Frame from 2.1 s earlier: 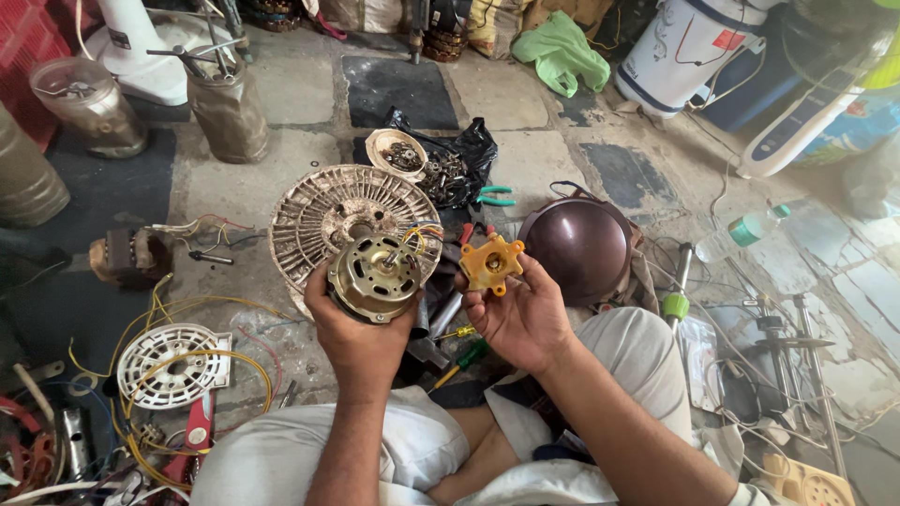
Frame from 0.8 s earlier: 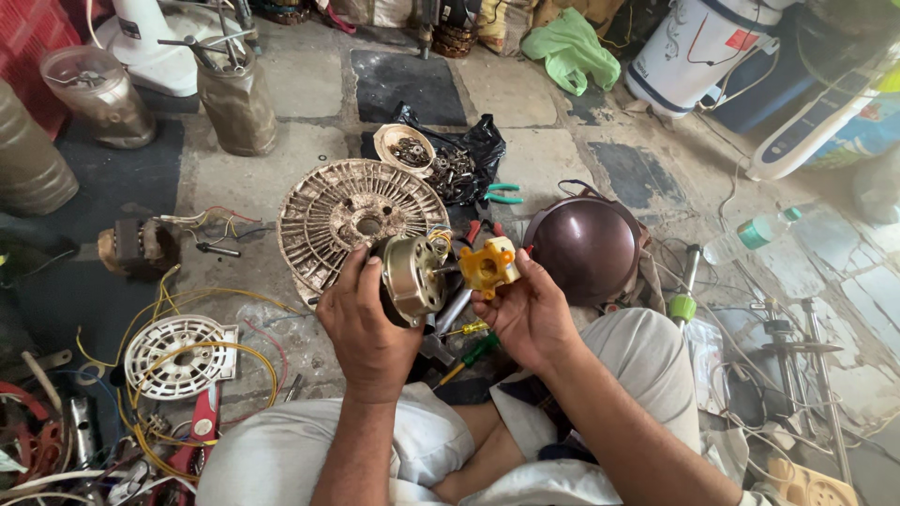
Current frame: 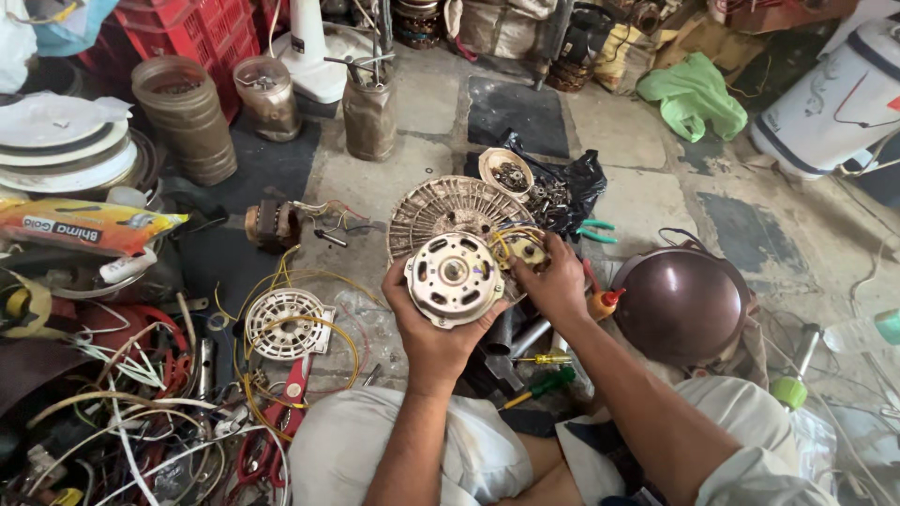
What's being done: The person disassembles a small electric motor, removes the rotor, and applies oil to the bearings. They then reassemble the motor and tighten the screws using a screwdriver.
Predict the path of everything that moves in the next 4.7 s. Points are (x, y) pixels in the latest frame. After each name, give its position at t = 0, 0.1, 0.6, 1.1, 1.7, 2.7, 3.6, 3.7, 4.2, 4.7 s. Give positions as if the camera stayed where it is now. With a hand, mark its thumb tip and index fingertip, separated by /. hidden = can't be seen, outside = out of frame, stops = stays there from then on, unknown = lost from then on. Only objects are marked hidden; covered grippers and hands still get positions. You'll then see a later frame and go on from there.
left hand: (502, 303)/(415, 258) (510, 306)/(415, 256) (498, 308)/(425, 267) (486, 306)/(443, 265) (435, 285)/(448, 257) (425, 280)/(449, 259) stops
right hand: (516, 262)/(538, 237) (516, 261)/(536, 238) (518, 332)/(500, 344) (525, 319)/(502, 331) (521, 323)/(517, 321) (533, 311)/(520, 351) (531, 311)/(526, 333) (547, 302)/(519, 348) (536, 314)/(520, 349) (521, 329)/(527, 316)

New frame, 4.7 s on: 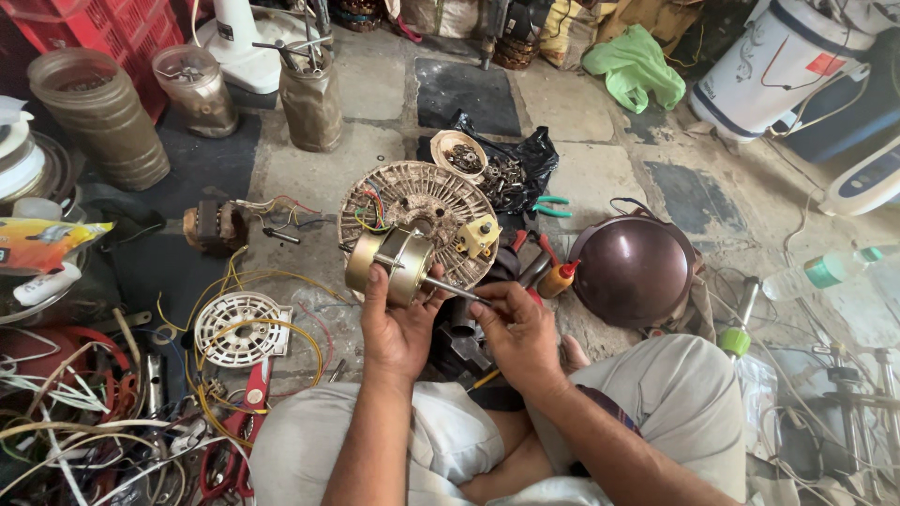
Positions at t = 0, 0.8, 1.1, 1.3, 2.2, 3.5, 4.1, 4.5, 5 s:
brass-coloured electric motor: (390, 264) (390, 265) (391, 267) (389, 266) (422, 259) (418, 261) (412, 256) (417, 256) (442, 258)
cream and orange plastic gearbox: (477, 233) (477, 233) (477, 233) (477, 233) (485, 233) (542, 261) (559, 252) (558, 253) (529, 206)
left hand: (372, 271)/(399, 249) (372, 272)/(398, 251) (374, 273)/(399, 251) (374, 272)/(398, 250) (452, 276)/(376, 234) (433, 289)/(398, 253) (407, 278)/(405, 245) (426, 280)/(406, 244) (464, 293)/(428, 244)
right hand: (474, 308)/(480, 295) (476, 308)/(483, 305) (491, 290)/(481, 331) (479, 301)/(477, 311) (475, 247)/(498, 223) (542, 288)/(568, 236) (595, 244)/(541, 252) (593, 249)/(543, 265) (556, 198)/(538, 192)

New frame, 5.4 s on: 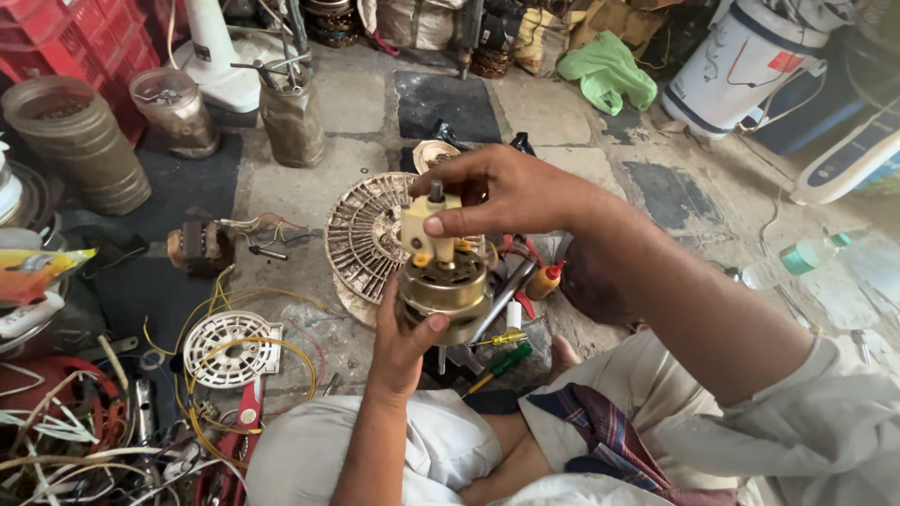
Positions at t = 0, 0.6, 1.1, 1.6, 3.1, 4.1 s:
brass-coloured electric motor: (444, 291) (430, 315) (412, 340) (422, 349) (442, 348) (443, 339)
cream and orange plastic gearbox: (430, 226) (430, 252) (414, 276) (419, 301) (459, 325) (463, 317)
left hand: (438, 316)/(424, 261) (382, 321)/(410, 265) (338, 325)/(404, 284) (343, 333)/(416, 289) (401, 319)/(440, 293) (400, 321)/(431, 288)
right hand: (431, 231)/(416, 193) (448, 260)/(421, 218) (447, 282)/(405, 234) (458, 314)/(410, 256) (489, 347)/(440, 293) (486, 335)/(435, 269)

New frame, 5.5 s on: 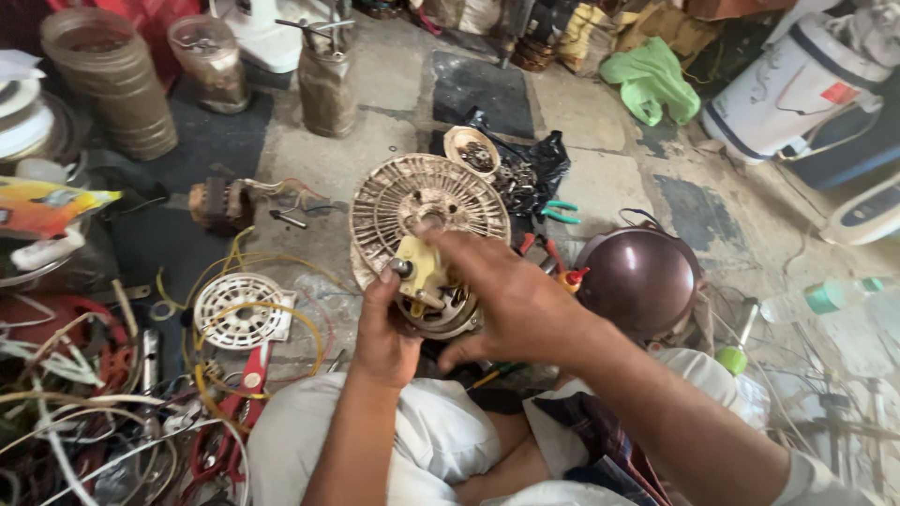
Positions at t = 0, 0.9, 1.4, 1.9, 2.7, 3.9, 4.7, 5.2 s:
brass-coloured electric motor: (439, 301) (448, 302) (444, 299) (383, 329) (375, 330) (380, 331) (381, 321) (376, 320)
cream and orange plastic gearbox: (419, 270) (397, 275) (393, 271) (311, 317) (306, 320) (314, 319) (341, 309) (364, 319)
left hand: (384, 273)/(418, 254) (354, 279)/(402, 256) (345, 273)/(396, 250) (261, 322)/(323, 284) (265, 328)/(315, 293) (272, 326)/(319, 291) (307, 326)/(330, 292) (345, 339)/(338, 288)
right hand: (445, 358)/(440, 231) (519, 298)/(509, 345) (503, 321)/(499, 315) (469, 315)/(459, 362) (455, 340)/(448, 332) (463, 320)/(460, 359) (476, 283)/(474, 271) (485, 266)/(487, 262)

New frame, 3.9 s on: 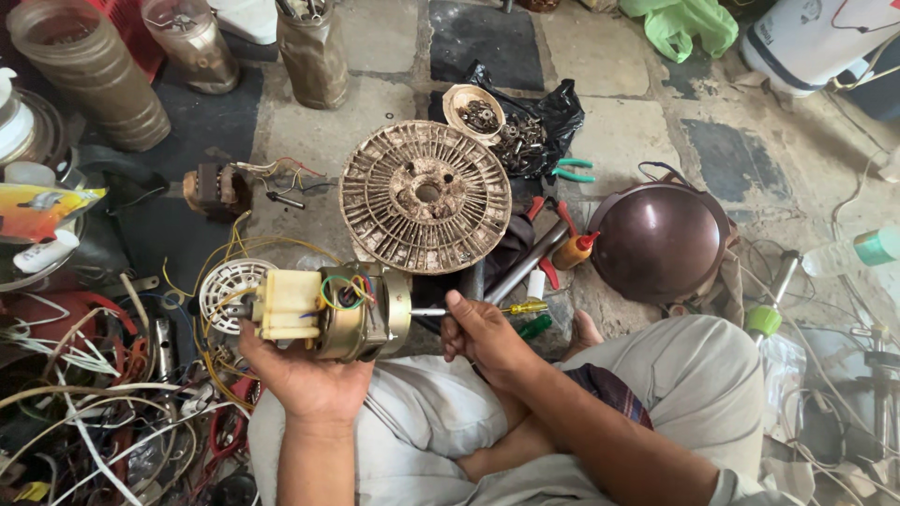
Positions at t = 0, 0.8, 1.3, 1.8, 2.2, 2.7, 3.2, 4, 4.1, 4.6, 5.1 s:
brass-coloured electric motor: (363, 311) (363, 301) (349, 304) (343, 305) (340, 309) (338, 308) (347, 305) stops
cream and orange plastic gearbox: (288, 305) (320, 291) (337, 304) (336, 301) (337, 302) (338, 297) (331, 290) (339, 281) stops
yellow-handled screwdriver: (523, 306) (523, 306) (523, 306) (523, 306) (523, 306) (523, 306) (523, 306) (551, 268) (549, 242) (376, 272) (378, 269)
small metal screw: hidden hidden (472, 242) (405, 284) (383, 298) hidden hidden hidden hidden hidden hidden
left hand: (241, 317)/(294, 274) (283, 313)/(309, 274) (311, 328)/(310, 271) (320, 329)/(302, 271) (319, 328)/(302, 272) (316, 324)/(304, 271) (312, 315)/(306, 274) (319, 303)/(310, 270) stops
right hand: (455, 293)/(454, 333) (468, 252)/(467, 239) (479, 232)/(481, 228) (415, 287)/(411, 274) (390, 298)/(388, 281) (370, 307)/(360, 287) (537, 286)/(539, 273) (544, 275)/(543, 267) (544, 251)/(550, 223) (386, 284)/(357, 224) (388, 279)/(357, 216)

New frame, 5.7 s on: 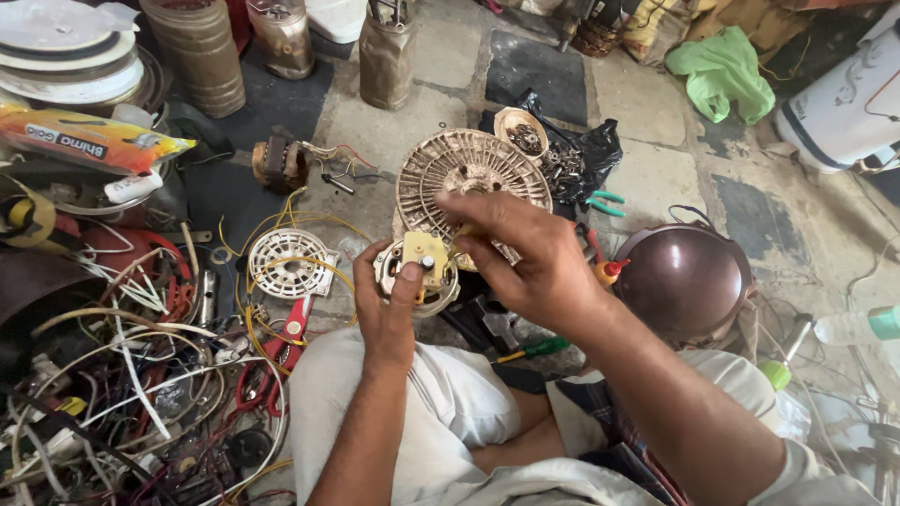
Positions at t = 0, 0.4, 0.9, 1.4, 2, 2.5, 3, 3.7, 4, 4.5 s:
brass-coloured electric motor: (420, 278) (421, 278) (422, 274) (420, 277) (439, 273) (426, 270) (425, 270) stops
cream and orange plastic gearbox: (425, 256) (424, 256) (405, 251) (401, 254) (425, 248) (412, 248) (426, 248) stops
yellow-handled screwdriver: (463, 236) (463, 233) (597, 215) (571, 232) (546, 248) (502, 311) (514, 308) (532, 303) (539, 301) (469, 265)
small metal screw: hidden hidden hidden hidden (518, 251) (456, 298) (413, 287) hidden hidden hidden
left hand: (409, 268)/(390, 243) (407, 269)/(389, 243) (382, 266)/(391, 245) (345, 269)/(384, 244) (390, 271)/(405, 241) (366, 262)/(399, 239) (382, 264)/(395, 247) stops
right hand: (462, 245)/(446, 189) (466, 246)/(449, 187) (573, 207)/(572, 195) (513, 260)/(508, 254) (525, 250)/(525, 248) (463, 309)/(469, 293) (425, 305)/(427, 294) (437, 310)/(425, 280) (562, 234)/(545, 232) (459, 278)/(461, 228)

